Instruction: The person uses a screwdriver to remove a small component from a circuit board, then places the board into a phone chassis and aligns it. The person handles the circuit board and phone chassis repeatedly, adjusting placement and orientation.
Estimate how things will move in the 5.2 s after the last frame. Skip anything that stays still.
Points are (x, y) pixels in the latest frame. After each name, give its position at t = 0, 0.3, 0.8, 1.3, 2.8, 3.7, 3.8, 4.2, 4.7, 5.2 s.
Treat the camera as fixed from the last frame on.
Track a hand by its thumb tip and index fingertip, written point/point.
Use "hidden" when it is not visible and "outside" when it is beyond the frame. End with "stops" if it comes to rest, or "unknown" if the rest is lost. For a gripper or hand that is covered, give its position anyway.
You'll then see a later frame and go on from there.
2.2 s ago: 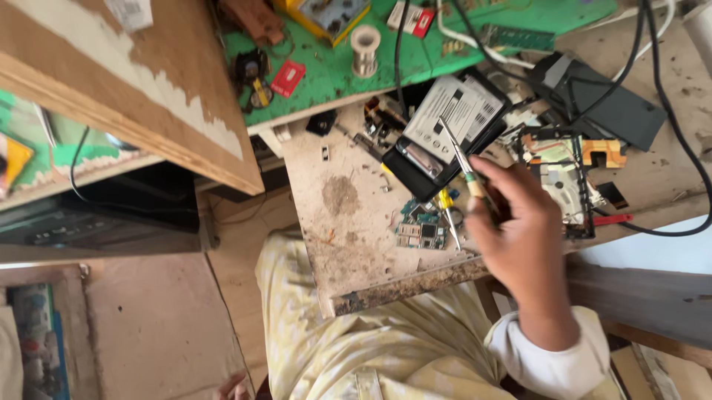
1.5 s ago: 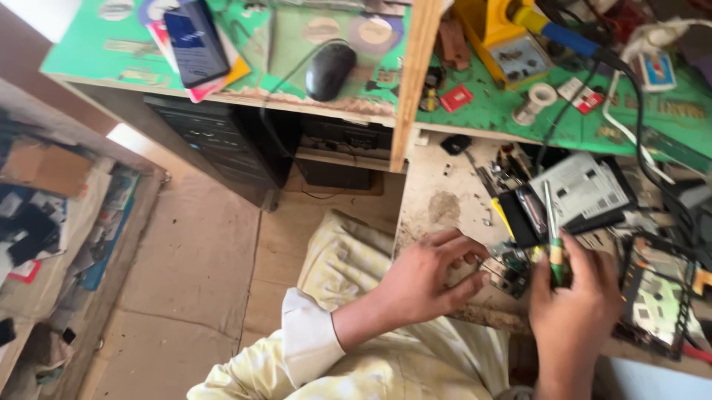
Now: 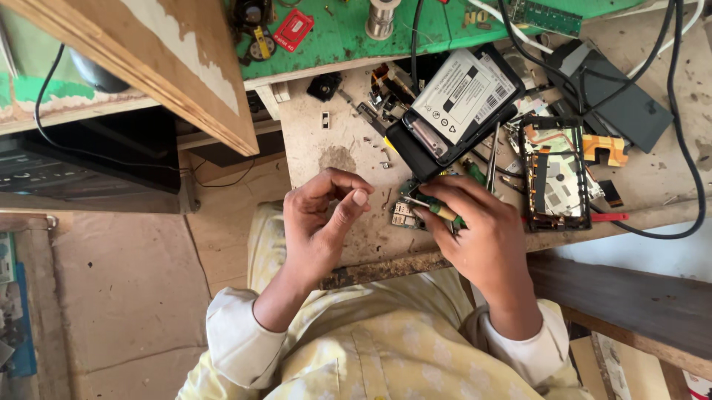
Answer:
green-handled screwdriver: (436, 208) (430, 203) (436, 208) (423, 203) (589, 166) hidden hidden hidden (566, 179) (555, 164)
teal circuit board: (412, 217) (418, 214) (423, 219) (390, 207) (358, 177) (357, 178) (357, 177) (356, 178) (358, 176) (369, 182)
teal circuit board: (413, 191) hidden hidden hidden (358, 201) (358, 201) (358, 201) (358, 201) (359, 201) (376, 203)
black phone chassis: (554, 173) (554, 173) (554, 173) (554, 173) (558, 169) (565, 150) (554, 152) (547, 162) (528, 167) (528, 167)
left hand: (363, 195)/(366, 194) (288, 179)/(311, 160) (246, 190)/(279, 186) (372, 211)/(365, 186) (345, 186)/(344, 167) (346, 186)/(345, 167) (344, 186)/(344, 167) (343, 186)/(343, 167) (345, 184)/(344, 165) (354, 187)/(353, 167)
right hand: (421, 213)/(427, 190) (413, 238)/(417, 188) (419, 238)/(424, 197) (398, 211)/(406, 185) (528, 208)/(597, 149) (548, 197)/(606, 121) (537, 196)/(580, 123) (525, 203)/(575, 125) (549, 177)/(559, 165) (536, 181)/(543, 161)

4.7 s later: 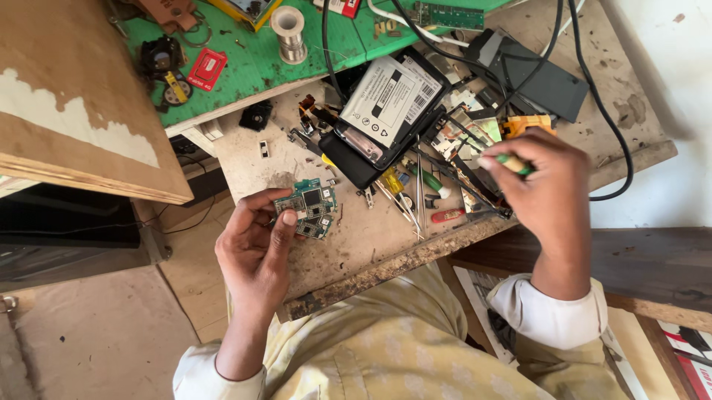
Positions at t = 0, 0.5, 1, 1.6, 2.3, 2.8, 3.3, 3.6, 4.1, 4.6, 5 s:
green-handled screwdriver: (501, 158) (488, 146) (485, 156) (511, 140) (425, 211) (437, 213) (437, 223) (427, 237) (413, 238) (410, 231) (404, 232)
teal circuit board: (306, 200) (315, 204) (318, 215) (305, 199) (333, 224) (337, 228) (343, 232) (346, 235) (346, 236) (345, 233) (340, 235)
teal circuit board: (313, 224) (326, 224) (328, 224) (316, 208) (304, 203) stops
small metal shield cover: hidden hidden hidden hidden (393, 229) (397, 220) (394, 230) (377, 241) (357, 234) (354, 233) (347, 234)
left hand: (291, 213)/(287, 193) (302, 213)/(297, 193) (307, 215)/(307, 198) (288, 207)/(284, 193) (324, 235)/(309, 226) (327, 239)/(313, 200) (330, 242)/(329, 215) (332, 248)/(328, 225) (343, 250)/(337, 231) (342, 249)/(333, 232) (340, 249)/(326, 237)
right hand: (485, 159)/(491, 147) (476, 165)/(477, 145) (475, 167)/(475, 147) (495, 153)/(501, 133) (392, 228)/(400, 209) (410, 227)/(412, 210) (406, 238)/(412, 226) (382, 245)/(397, 239) (367, 238)/(378, 224) (365, 233)/(378, 222) (358, 232)/(375, 222)

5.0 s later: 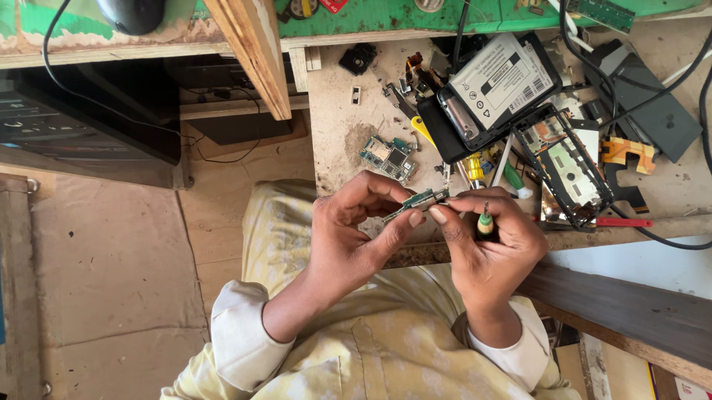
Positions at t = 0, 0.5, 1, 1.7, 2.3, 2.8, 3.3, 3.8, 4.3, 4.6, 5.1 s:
green-handled screwdriver: (485, 221) (484, 212) (480, 215) (462, 235) (473, 225) (477, 227) (476, 231) (481, 229) (478, 228) (476, 217) (470, 213)
teal circuit board: (417, 202) (416, 204) (414, 205) (401, 209) (401, 203) (403, 201) (403, 204) (405, 207) (405, 199) (408, 199) (407, 205)
small metal shield cover: (425, 203) (420, 203) (419, 204) (408, 210) (401, 202) (405, 201) (405, 205) (411, 208) stops
left hand: (416, 215)/(405, 199) (414, 214)/(405, 200) (412, 218)/(401, 203) (409, 212)/(397, 205) (406, 208)/(402, 197) (414, 214)/(408, 196) (413, 218)/(408, 203) (418, 220)/(411, 205) (418, 212)/(412, 194) (420, 217)/(401, 223) (419, 223)/(418, 215)
right hand: (435, 205)/(457, 201) (435, 209)/(459, 198) (435, 215)/(444, 206) (427, 225)/(430, 218) (435, 219)/(436, 207) (433, 212)/(439, 202) (431, 212)/(442, 218) (434, 208)/(445, 213) (434, 208)/(445, 200) (439, 207)/(445, 200) (441, 216)/(441, 224)

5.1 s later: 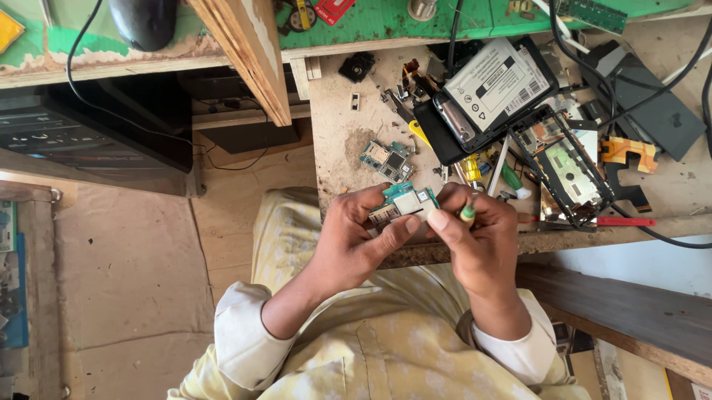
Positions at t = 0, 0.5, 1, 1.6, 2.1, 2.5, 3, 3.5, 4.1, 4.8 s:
green-handled screwdriver: (468, 212) (483, 196) (496, 177) (511, 179) stops
teal circuit board: (405, 204) (406, 205) (391, 196) (407, 210) (415, 202) (391, 202) (392, 199) (394, 201) (393, 200) (396, 214)
small metal shield cover: (408, 202) (408, 202) (393, 194) (413, 220) hidden hidden hidden hidden hidden hidden
black phone chassis: (560, 166) (560, 166) (560, 166) (560, 166) (560, 166) (560, 166) (591, 153) (598, 165) (600, 167) (581, 171)
left hand: (416, 222)/(416, 215) (418, 223)/(414, 212) (396, 211)/(401, 205) (399, 200)/(395, 229) (414, 224)/(411, 191) (393, 207)/(392, 198) (393, 204)/(394, 195) (395, 204)/(395, 196) (395, 204)/(394, 197) (403, 216)/(407, 194)
right hand: (438, 215)/(439, 223) (475, 203)/(464, 198) (497, 187)/(499, 163) (444, 216)/(431, 204) (432, 207)/(440, 200) (511, 196)/(525, 172) (573, 197)/(625, 143) (588, 202)/(634, 136) (576, 189)/(665, 150) (533, 212)/(634, 141)

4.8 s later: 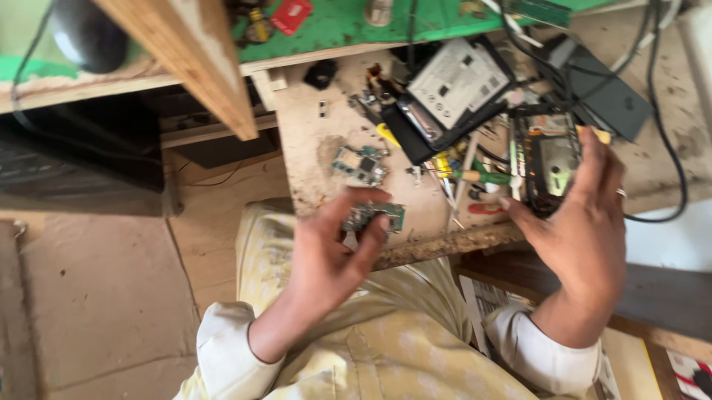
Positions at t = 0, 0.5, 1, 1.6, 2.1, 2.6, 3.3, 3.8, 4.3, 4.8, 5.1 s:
teal circuit board: (375, 218) (327, 205) (334, 191) hidden hidden hidden hidden hidden hidden hidden hidden
black phone chassis: (547, 159) (579, 144) (577, 159) (337, 207) (321, 201) (321, 199) (318, 201) (320, 206) stops
left hand: (382, 219)/(383, 197) (340, 211)/(333, 187) (349, 190)/(329, 164) (261, 200)/(342, 137) (238, 193)/(327, 140) (237, 200)/(332, 147) (229, 197)/(318, 143) (223, 199)/(307, 148) (224, 197)/(310, 149) stops
right hand: (508, 202)/(593, 127) (558, 189)/(622, 147) (544, 210)/(610, 148) (351, 257)/(375, 172) (332, 265)/(372, 181) (336, 261)/(380, 178) (331, 259)/(374, 188) (333, 267)/(382, 198) (338, 275)/(392, 202) stops

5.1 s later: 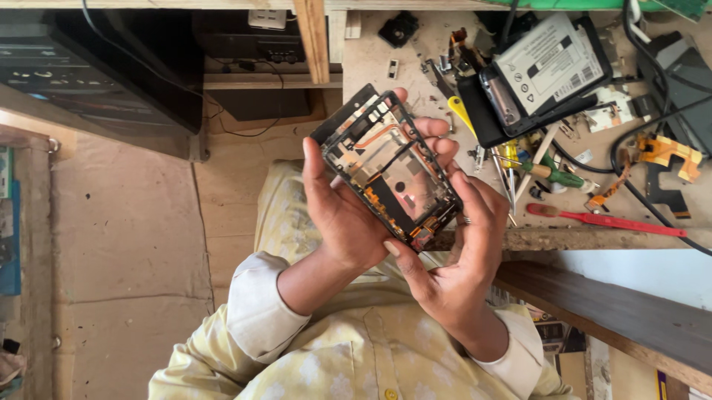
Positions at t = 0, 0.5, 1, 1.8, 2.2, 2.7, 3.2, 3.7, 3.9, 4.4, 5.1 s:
black phone chassis: (387, 170) (387, 174) (386, 169) (386, 168) (389, 169) (392, 170) (387, 169) (390, 173) (390, 174) (396, 175) (421, 197)
left hand: (298, 137)/(397, 107) (295, 145)/(404, 109) (290, 143)/(402, 107) (296, 142)/(406, 105) (296, 139)/(402, 102) (294, 139)/(402, 103) (291, 142)/(403, 112) (295, 147)/(414, 120) (299, 147)/(417, 118) (366, 157)/(432, 108) (400, 194)/(481, 155)
right hand: (388, 239)/(464, 175) (389, 244)/(461, 179) (383, 245)/(461, 176) (381, 238)/(454, 173) (384, 241)/(463, 176) (388, 243)/(470, 180) (387, 237)/(456, 175) (388, 240)/(456, 172) (386, 241)/(452, 169) (385, 239)/(453, 173) (469, 211)/(473, 195)

